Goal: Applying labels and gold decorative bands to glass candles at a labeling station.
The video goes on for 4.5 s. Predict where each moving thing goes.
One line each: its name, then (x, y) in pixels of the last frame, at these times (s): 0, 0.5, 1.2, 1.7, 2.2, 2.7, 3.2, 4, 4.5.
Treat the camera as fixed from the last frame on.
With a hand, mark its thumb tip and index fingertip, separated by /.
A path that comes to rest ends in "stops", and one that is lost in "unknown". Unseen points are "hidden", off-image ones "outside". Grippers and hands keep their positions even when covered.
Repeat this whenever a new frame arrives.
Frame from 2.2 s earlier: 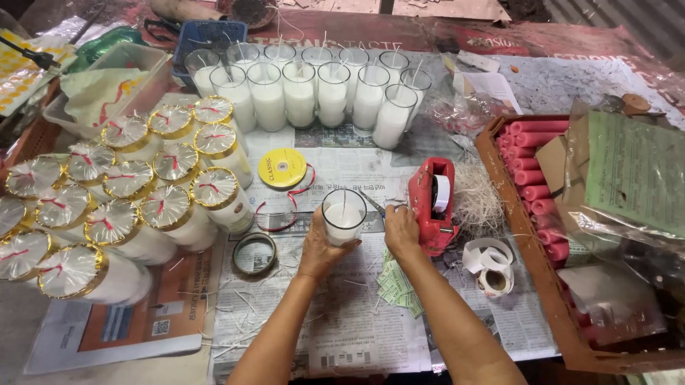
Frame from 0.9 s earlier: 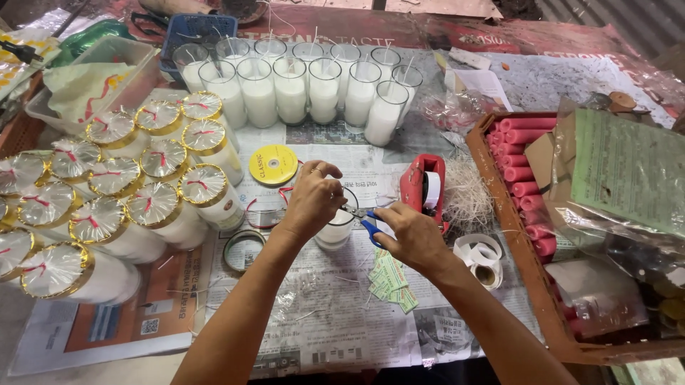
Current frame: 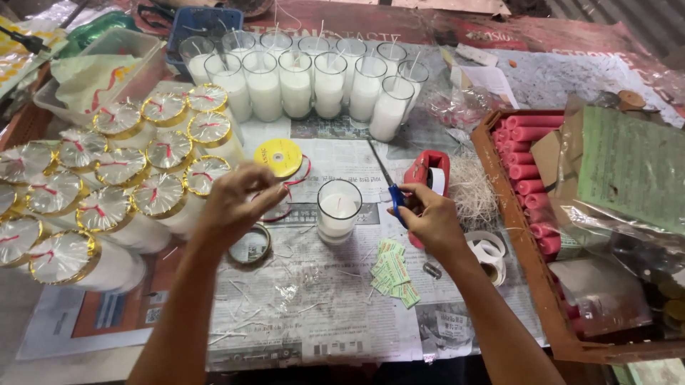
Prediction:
blue-handled scissors: (390, 184) (371, 202) (383, 207) stops
small green paper label: hidden hidden hidden (402, 246) (360, 262) (357, 266) (401, 267) (369, 227) (348, 254)
clear plastic film piece: (293, 286) (293, 286) (263, 285) (248, 298) stops
left hand: (287, 189)/(278, 195) (171, 384)/outside (263, 307)/(258, 289) (328, 300)/(324, 278) (347, 262)/(349, 263) (340, 268)/(343, 269) (356, 231)/(328, 200) (341, 215)/(350, 213) (317, 212)/(335, 209)
right hand: (393, 212)/(393, 189) (380, 217)/(381, 219) (389, 268)/(401, 245) (401, 251)/(408, 250) (365, 267)/(365, 266) (371, 268)/(371, 266) (412, 274)/(413, 274) (391, 235)/(388, 238) (370, 256)/(370, 256)

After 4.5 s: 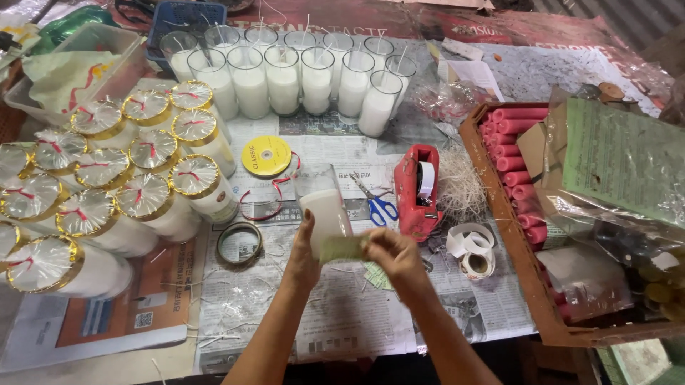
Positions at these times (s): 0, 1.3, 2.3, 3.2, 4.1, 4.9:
white candle in a clear glass: (325, 214) (325, 216) (329, 217) (341, 221) (337, 226) (335, 223)
small green paper label: (341, 248) (328, 232) (333, 238) (341, 240) (345, 240) (348, 233)
left hand: (309, 207)/(328, 203) (335, 235)/(320, 212) (338, 239)/(324, 217) (346, 244)/(334, 217) (329, 245)/(331, 224) (339, 247)/(333, 220)
right hand: (363, 249)/(364, 249) (442, 209)/(442, 209) (397, 229)/(397, 231) (354, 242)/(372, 242) (430, 212)/(432, 212) (406, 250)/(403, 249)

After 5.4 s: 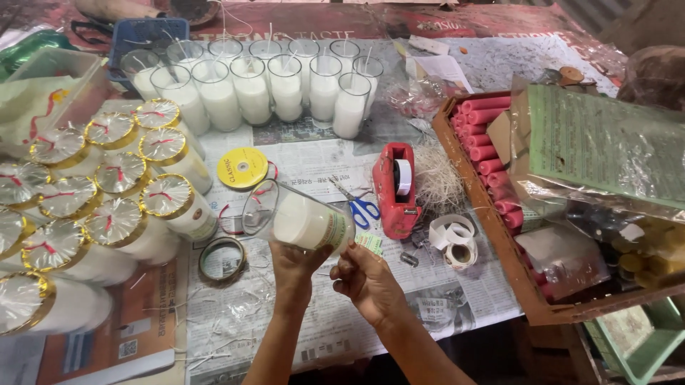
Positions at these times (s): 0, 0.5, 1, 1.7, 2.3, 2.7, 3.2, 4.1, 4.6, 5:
white candle in a clear glass: (300, 220) (299, 222) (294, 224) (292, 222) (320, 218) stops
small green paper label: (335, 230) (340, 231) (337, 230) (322, 238) hidden hidden hidden hidden hidden hidden
clear plastic film piece: (231, 311) (231, 311) (231, 311) (231, 311) (231, 311) (231, 311) (242, 297) (169, 321) (155, 327) (155, 327)
left hand: (329, 247)/(289, 218) (333, 251)/(283, 214) (320, 252)/(276, 211) (316, 241)/(287, 215) (331, 245)/(306, 206) (288, 270)/(272, 242) (270, 289)/(260, 269) (185, 331)/(192, 318) (255, 295)/(253, 277) (298, 284)/(295, 268)
right hand: (350, 244)/(351, 254) (340, 241)/(340, 250) (337, 238)/(333, 254) (329, 292)/(331, 294) (317, 331)/(321, 334) (363, 347)/(361, 343) (376, 374)/(382, 376) (380, 371)/(383, 371) (382, 365)/(391, 371) (383, 365)/(399, 372)

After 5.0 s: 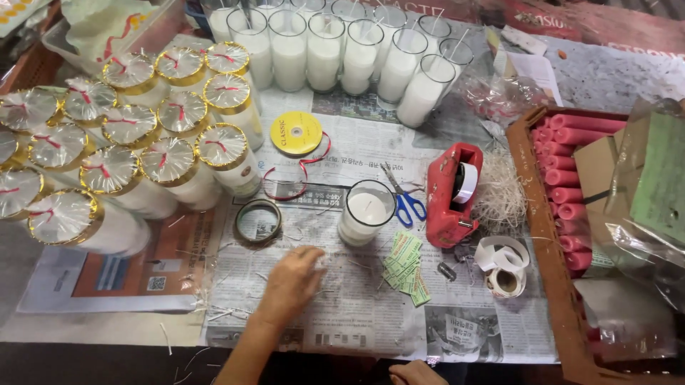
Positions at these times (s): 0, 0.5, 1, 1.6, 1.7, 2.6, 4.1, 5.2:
roll of gold tape: (257, 221) (256, 221) (273, 236) (309, 292) (311, 290) (323, 285) (330, 260) (327, 272)
left hand: (326, 272)/(326, 254) (245, 243)/(246, 226) (258, 261)/(267, 251) (276, 290)/(294, 283) (280, 289)/(297, 282) (293, 290)/(310, 281) (336, 287)/(337, 278) (351, 295)/(329, 299)
right hand: (388, 371)/(403, 384) (354, 362)/(355, 357) (354, 350)/(349, 346) (346, 290)/(331, 286) (348, 288)/(336, 284) (348, 273)/(345, 277) (362, 256)/(356, 249) (362, 257)/(363, 260)

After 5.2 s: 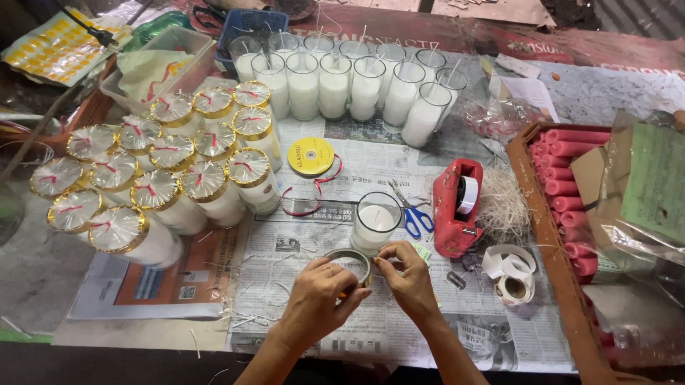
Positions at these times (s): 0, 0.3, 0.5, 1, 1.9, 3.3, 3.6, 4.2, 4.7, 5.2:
roll of gold tape: (347, 271) (348, 276) (350, 274) (345, 270) (340, 268) (318, 212) (320, 212) stops
left hand: (368, 290)/(349, 294) (373, 295)/(352, 299) (362, 292)/(356, 293) (355, 289)/(349, 291) (349, 288)/(343, 289) (335, 231)/(322, 233) (338, 232)/(325, 233) stops
right hand: (377, 259)/(378, 262) (379, 265)/(379, 267) (380, 265)/(383, 267) (381, 264)/(382, 267) (377, 262)/(377, 266) (399, 239)/(400, 239) (400, 238)/(402, 238) stops

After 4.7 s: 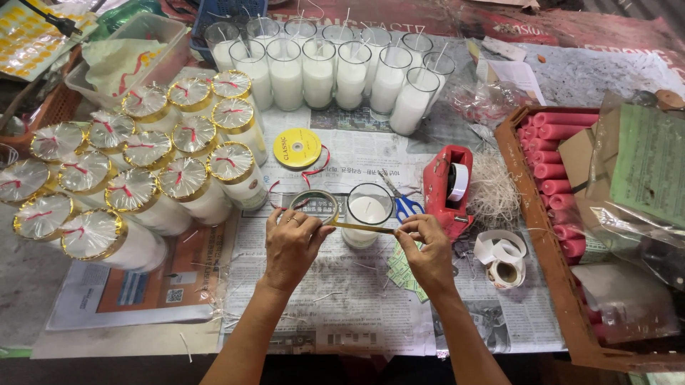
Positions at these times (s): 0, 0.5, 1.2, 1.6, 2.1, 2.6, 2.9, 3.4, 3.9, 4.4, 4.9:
right hand: (396, 231)/(399, 231) (397, 230)/(399, 231) (396, 221)/(398, 220) (394, 218)/(396, 217) (394, 224)/(397, 225) (394, 233)/(396, 234) (393, 236)/(394, 236) (397, 230)/(398, 229) (397, 221)/(400, 221) (397, 217)/(399, 216) (419, 212)/(419, 209)

